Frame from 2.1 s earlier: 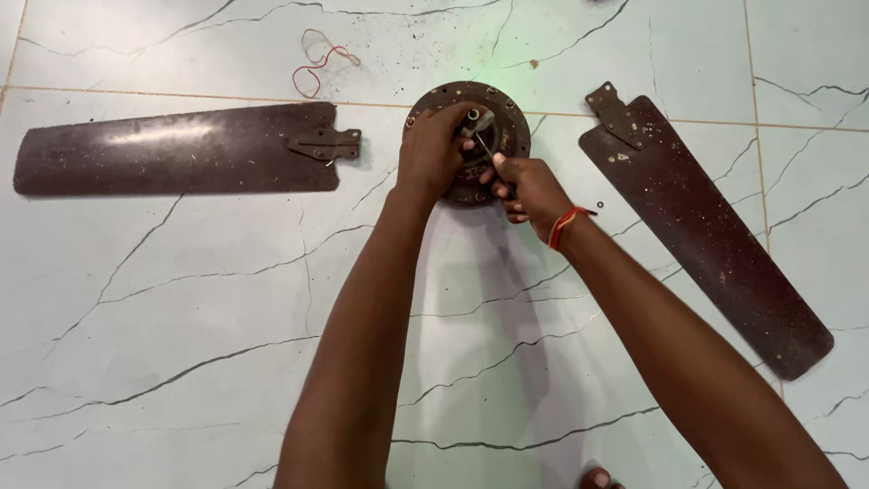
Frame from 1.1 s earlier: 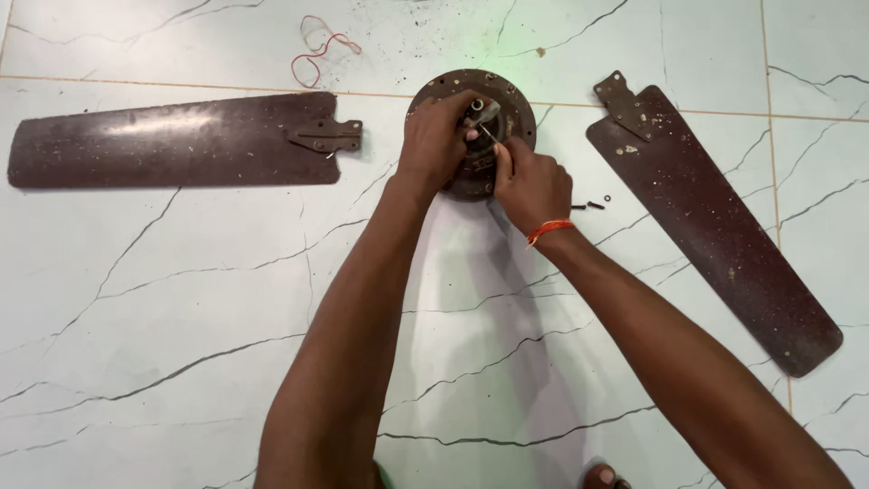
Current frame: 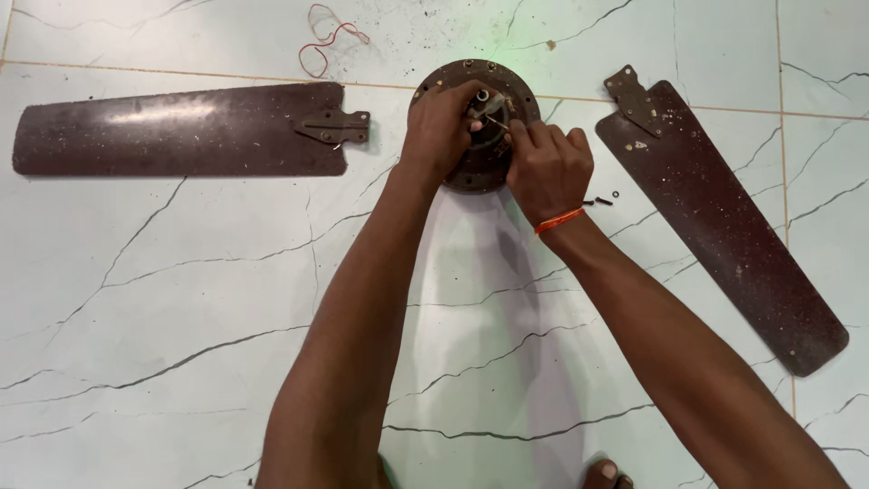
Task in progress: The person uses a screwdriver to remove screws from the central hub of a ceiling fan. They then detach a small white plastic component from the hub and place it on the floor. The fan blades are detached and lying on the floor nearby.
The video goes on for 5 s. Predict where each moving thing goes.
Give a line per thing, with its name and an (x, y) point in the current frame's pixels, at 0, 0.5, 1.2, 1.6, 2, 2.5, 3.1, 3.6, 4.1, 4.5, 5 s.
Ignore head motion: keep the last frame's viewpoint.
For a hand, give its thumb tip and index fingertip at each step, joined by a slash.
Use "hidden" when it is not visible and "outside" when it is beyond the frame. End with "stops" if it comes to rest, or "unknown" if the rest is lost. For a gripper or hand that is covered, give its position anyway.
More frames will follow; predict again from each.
screwdriver with red end cap: (512, 132) (509, 129) (502, 147) (505, 140) (506, 136) (509, 130) (508, 128) (509, 125) (504, 131) (505, 136) (524, 133)
right hand: (515, 138)/(514, 125) (508, 133)/(510, 127) (499, 128)/(486, 148) (501, 130)/(494, 148) (501, 129)/(498, 141) (504, 127)/(505, 127) (507, 126)/(508, 127) (518, 133)/(508, 144) (493, 129)/(501, 127) (493, 130)/(494, 126) (507, 124)/(502, 122)

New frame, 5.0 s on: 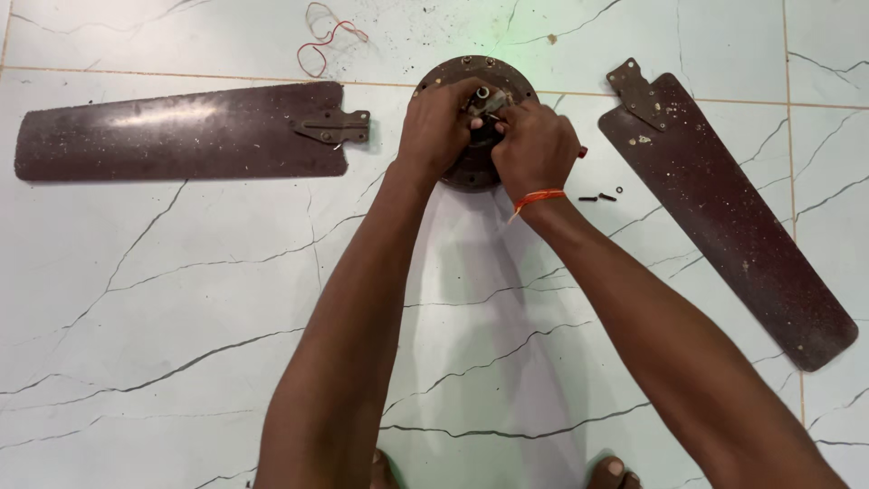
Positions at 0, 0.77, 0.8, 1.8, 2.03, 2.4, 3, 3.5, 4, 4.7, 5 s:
screwdriver with red end cap: (523, 130) (499, 122) (498, 123) (507, 145) (508, 135) (511, 128) (517, 130) (495, 135) (504, 130) stops
left hand: (481, 122)/(486, 88) (473, 120)/(482, 72) (473, 120)/(482, 71) (535, 182)/(547, 178) (533, 176)/(545, 171) (481, 149)/(474, 153) (464, 119)/(463, 85) (461, 111)/(470, 77) (471, 111)/(465, 79) stops
right hand: (506, 122)/(501, 120) (489, 121)/(487, 120) (490, 121)/(486, 118) (485, 124)/(485, 139) (498, 140)/(501, 160) (511, 134)/(511, 141) (513, 138)/(516, 140) (487, 134)/(486, 146) (505, 128)/(504, 157) stops

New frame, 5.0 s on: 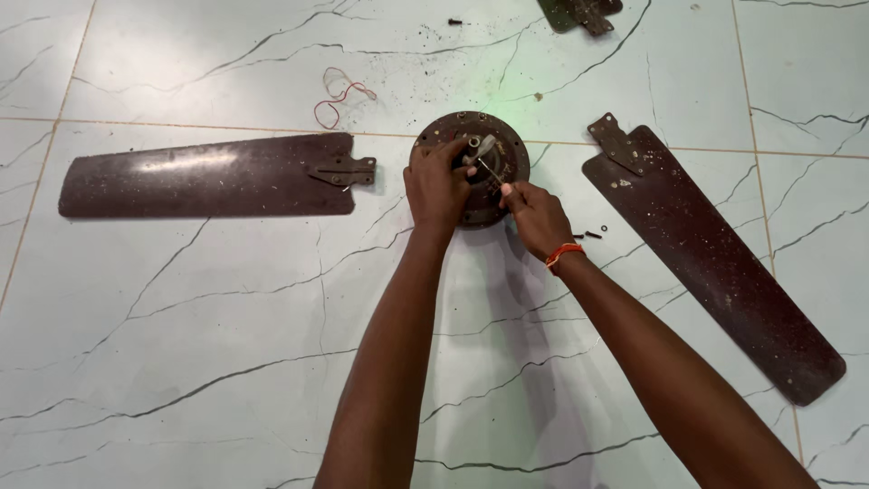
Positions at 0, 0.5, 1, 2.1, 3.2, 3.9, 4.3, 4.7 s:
right hand: (504, 184)/(506, 213) (503, 188)/(506, 212) (503, 187)/(506, 213) (498, 189)/(497, 218) (498, 186)/(494, 210) (496, 187)/(507, 194) (503, 189)/(504, 172) (497, 182)/(492, 194)

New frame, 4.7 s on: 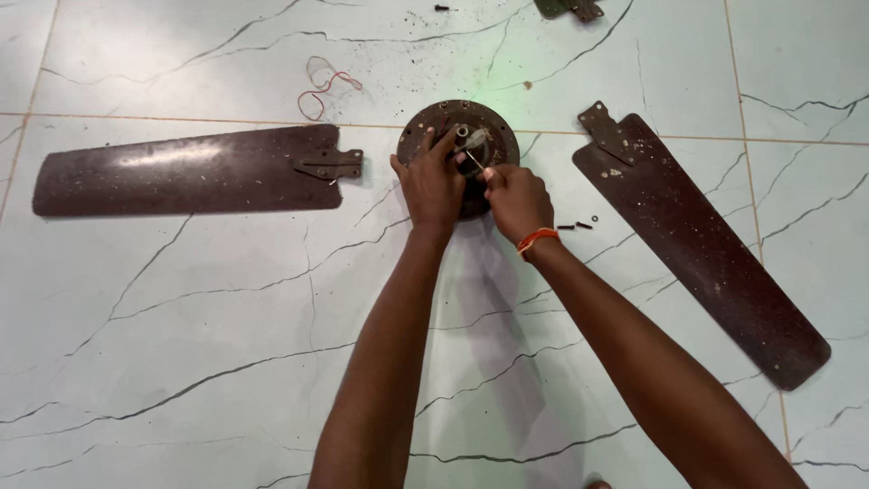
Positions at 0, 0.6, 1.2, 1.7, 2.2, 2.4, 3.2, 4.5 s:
right hand: (489, 174)/(484, 186) (485, 173)/(485, 174) (484, 174)/(487, 173) (487, 175)/(482, 184) (485, 174)/(485, 176) (487, 177)/(489, 174) (494, 174)/(490, 162) (485, 167)/(488, 162)

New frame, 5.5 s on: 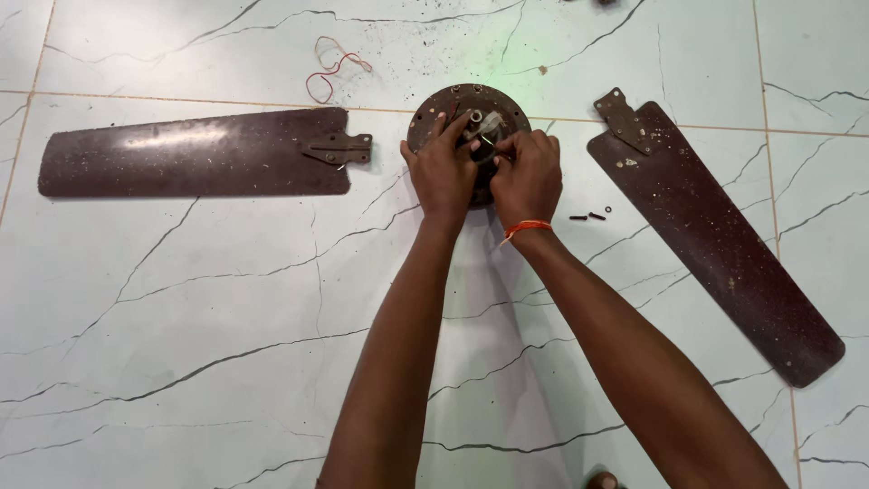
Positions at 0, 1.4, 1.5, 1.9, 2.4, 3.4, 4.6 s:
screwdriver with red end cap: (502, 155) (506, 155) (509, 155) (500, 153) (501, 153) (520, 162) hidden
right hand: (500, 160)/(504, 155) (501, 147)/(493, 143) (498, 147)/(494, 142) (490, 150)/(492, 138) (486, 145)/(488, 135) (499, 140)/(502, 140) (482, 136)/(480, 144)

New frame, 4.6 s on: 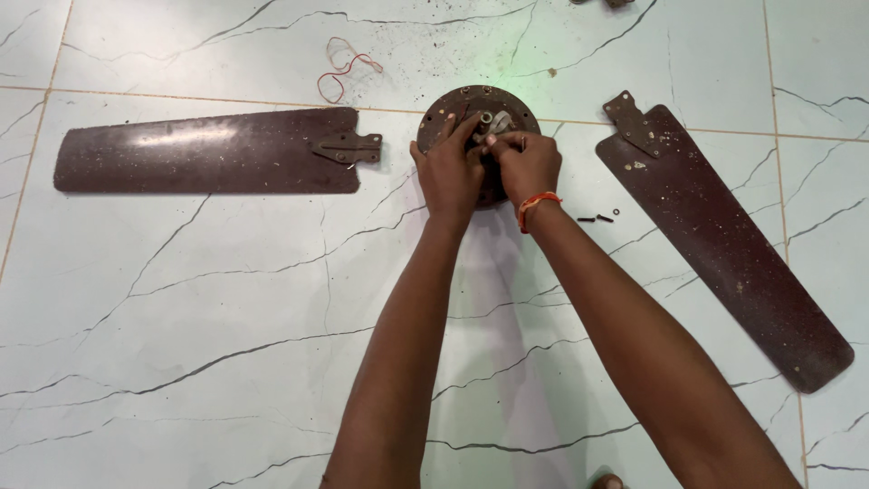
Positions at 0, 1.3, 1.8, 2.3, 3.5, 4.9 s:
screwdriver with red end cap: hidden (518, 203) (523, 204) (522, 205) (560, 225) (553, 243)
small white plastic bracket: (500, 124) (500, 124) (500, 124) (503, 120) (525, 152) (523, 163)
left hand: (476, 149)/(477, 116) (475, 153)/(477, 118) (474, 153)/(477, 119) (479, 153)/(483, 107) (516, 167)/(510, 154) (525, 175)/(513, 175)
right hand: (490, 139)/(488, 147) (489, 140)/(494, 142) (493, 141)/(492, 150) (496, 140)/(498, 151) (527, 167)/(527, 172) (519, 179)/(522, 184)

